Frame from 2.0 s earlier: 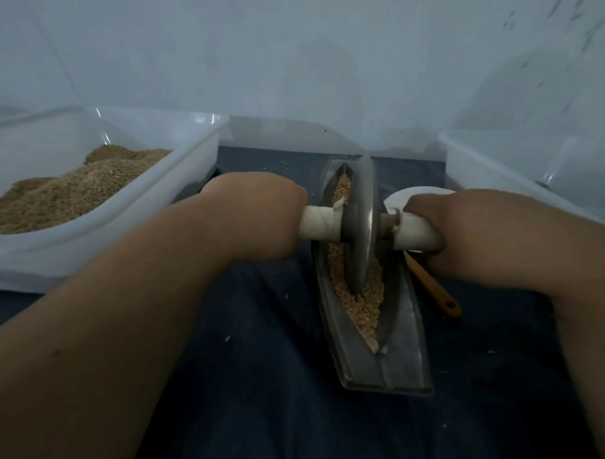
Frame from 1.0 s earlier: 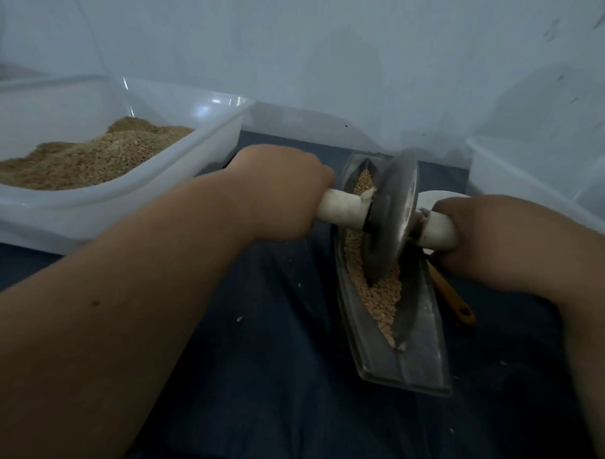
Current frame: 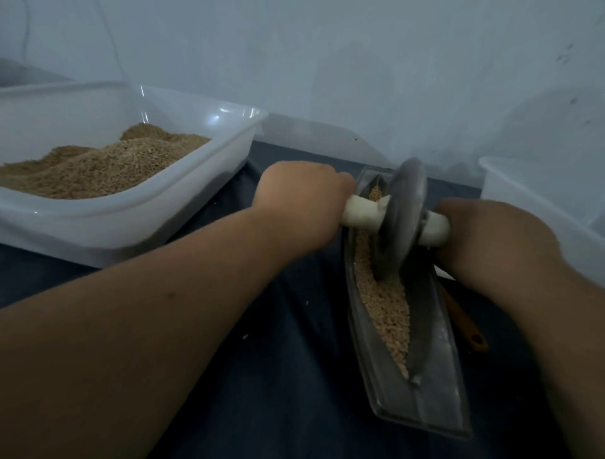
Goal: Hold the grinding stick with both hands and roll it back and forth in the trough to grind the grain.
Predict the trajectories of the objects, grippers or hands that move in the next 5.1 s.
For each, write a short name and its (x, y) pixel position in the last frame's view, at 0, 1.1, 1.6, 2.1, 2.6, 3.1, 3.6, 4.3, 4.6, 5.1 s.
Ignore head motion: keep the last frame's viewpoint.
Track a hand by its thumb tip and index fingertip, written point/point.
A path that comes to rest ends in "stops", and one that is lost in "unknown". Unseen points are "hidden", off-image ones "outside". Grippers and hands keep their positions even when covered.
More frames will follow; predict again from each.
metal grinding wheel with white handles: (401, 221) (398, 199) (386, 245) (373, 198) (386, 255) (386, 202) (389, 223) (391, 228) (386, 200) (391, 231)
left hand: (331, 205)/(335, 195) (334, 189)/(342, 180) (315, 243)/(318, 234) (318, 208)/(320, 195) (309, 255)/(309, 242) (330, 195)/(332, 185) (325, 214)/(329, 204) (327, 218)/(331, 209) (330, 193)/(334, 187) (320, 222)/(326, 211)
right hand: (428, 237)/(444, 240) (433, 228)/(436, 218) (446, 259)/(444, 258) (431, 212)/(425, 199) (460, 270)/(458, 260) (433, 225)/(432, 212) (436, 255)/(432, 234) (442, 261)/(438, 251) (432, 226)/(429, 208) (442, 262)/(428, 240)

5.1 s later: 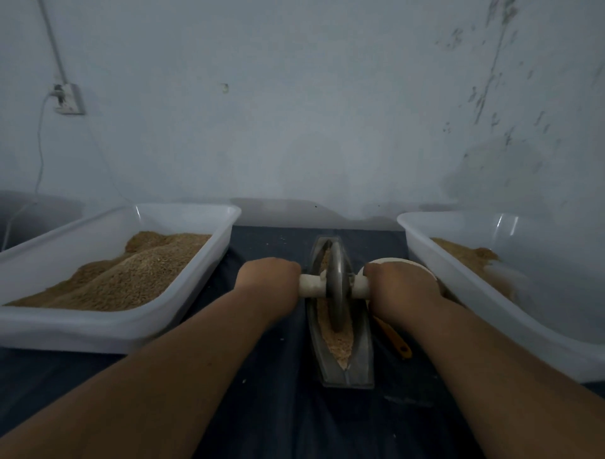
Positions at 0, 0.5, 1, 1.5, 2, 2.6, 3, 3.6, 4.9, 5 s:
metal grinding wheel with white handles: (337, 286) (339, 289) (339, 268) (334, 299) (336, 269) (337, 291) (340, 292) (334, 276) (338, 288) (340, 297)
left hand: (288, 289)/(291, 280) (291, 295)/(293, 284) (296, 274)/(295, 263) (284, 310)/(286, 301) (295, 281)/(292, 271) (285, 295)/(289, 285) (288, 296)/(292, 285) (289, 281)/(292, 273) (289, 294)/(293, 281) (286, 304)/(291, 290)
right hand: (373, 302)/(363, 287) (377, 309)/(372, 298) (367, 289)/(365, 274) (383, 312)/(373, 300) (368, 288)/(366, 277) (379, 300)/(370, 290) (378, 307)/(373, 299) (368, 286)/(366, 275) (373, 301)/(368, 292) (378, 309)/(374, 301)

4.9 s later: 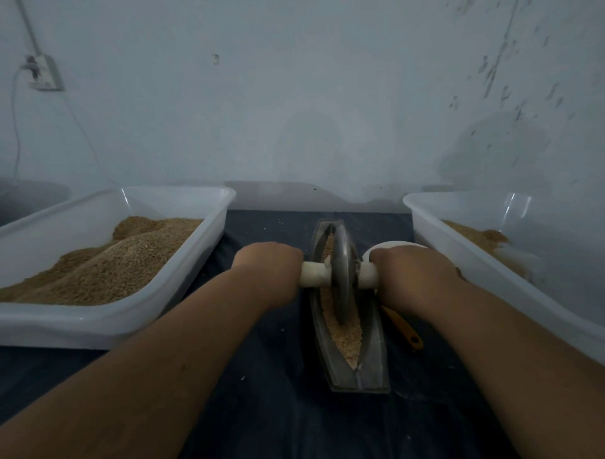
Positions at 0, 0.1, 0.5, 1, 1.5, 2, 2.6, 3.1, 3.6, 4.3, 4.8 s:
metal grinding wheel with white handles: (342, 274) (345, 283) (340, 266) (338, 261) (343, 280) (340, 257) (346, 281) (338, 264) (347, 291) (338, 267) (342, 269)
left hand: (289, 282)/(293, 267) (287, 292)/(292, 277) (293, 275)/(293, 263) (289, 267)/(293, 257) (286, 287)/(291, 274) (293, 267)/(295, 254) (286, 284)/(292, 268) (295, 269)/(295, 260) (287, 306)/(284, 294) (293, 282)/(289, 270) (295, 275)/(292, 267)
right hand: (381, 287)/(374, 278) (386, 296)/(381, 288) (378, 278)/(372, 269) (372, 268)/(371, 257) (384, 294)/(378, 284) (376, 274)/(373, 260) (386, 298)/(381, 287) (369, 273)/(370, 260) (391, 309)/(384, 297) (375, 275)/(376, 269) (377, 285)/(378, 275)

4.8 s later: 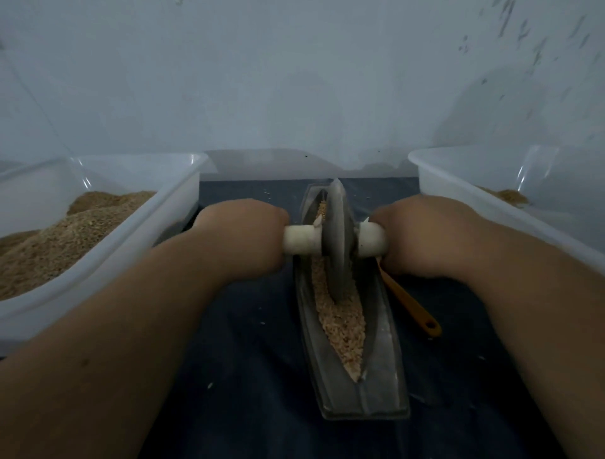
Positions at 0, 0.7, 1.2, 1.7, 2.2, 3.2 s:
metal grinding wheel with white handles: (337, 240) (339, 249) (331, 228) (340, 251) (336, 227) (337, 242)
left hand: (280, 250)/(274, 240) (275, 275)/(267, 263) (282, 242)/(277, 231) (276, 281)/(267, 268) (283, 227)/(278, 223) (283, 261)/(272, 250)
right hand: (381, 257)/(383, 245) (391, 269)/(382, 257) (381, 228)/(384, 224) (391, 272)/(391, 262) (379, 233)/(385, 228) (383, 260)/(387, 247)

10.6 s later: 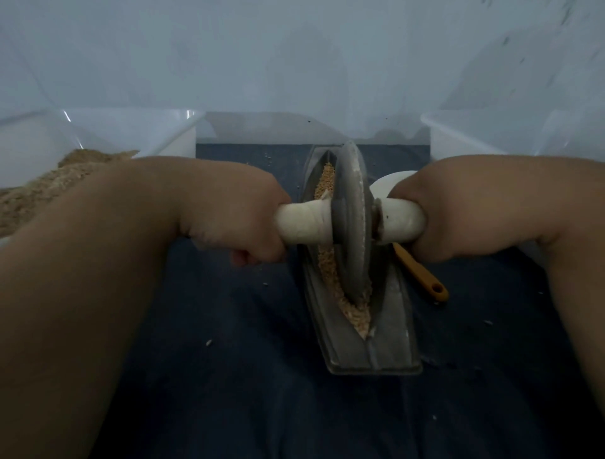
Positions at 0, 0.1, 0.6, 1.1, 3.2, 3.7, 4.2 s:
metal grinding wheel with white handles: (352, 221) (348, 212) (342, 195) (350, 221) (349, 221) (340, 189) (350, 223)
left hand: (277, 256)/(263, 242) (281, 241)/(268, 230) (291, 206)/(274, 199) (276, 260)/(265, 254) (274, 258)/(268, 254) (287, 202)/(275, 195) (277, 257)/(268, 247)
right hand: (395, 250)/(396, 236) (388, 235)/(395, 224) (386, 209)/(395, 202) (395, 247)/(398, 234) (393, 249)/(393, 236) (380, 196)/(388, 187) (393, 252)/(392, 234)

